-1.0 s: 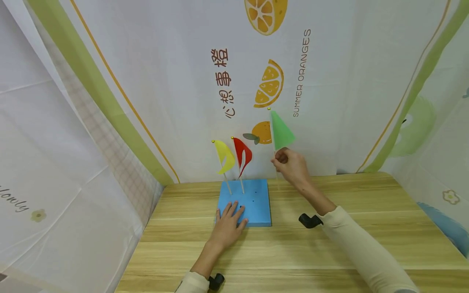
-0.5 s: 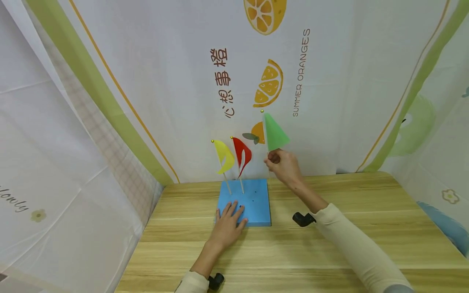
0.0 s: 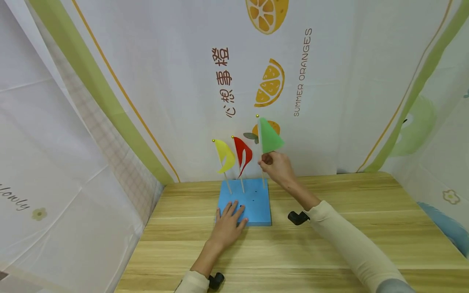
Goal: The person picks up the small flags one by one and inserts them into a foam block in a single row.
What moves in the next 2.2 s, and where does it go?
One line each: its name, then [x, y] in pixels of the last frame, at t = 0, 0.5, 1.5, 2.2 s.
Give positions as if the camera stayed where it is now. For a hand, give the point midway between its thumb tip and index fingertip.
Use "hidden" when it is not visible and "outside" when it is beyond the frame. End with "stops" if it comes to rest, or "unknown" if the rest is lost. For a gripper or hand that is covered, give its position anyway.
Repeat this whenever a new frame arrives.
small green flag: [267, 142] [264, 147] [260, 152] [258, 155]
right hand: [257, 163] [254, 166] [250, 170] [249, 173]

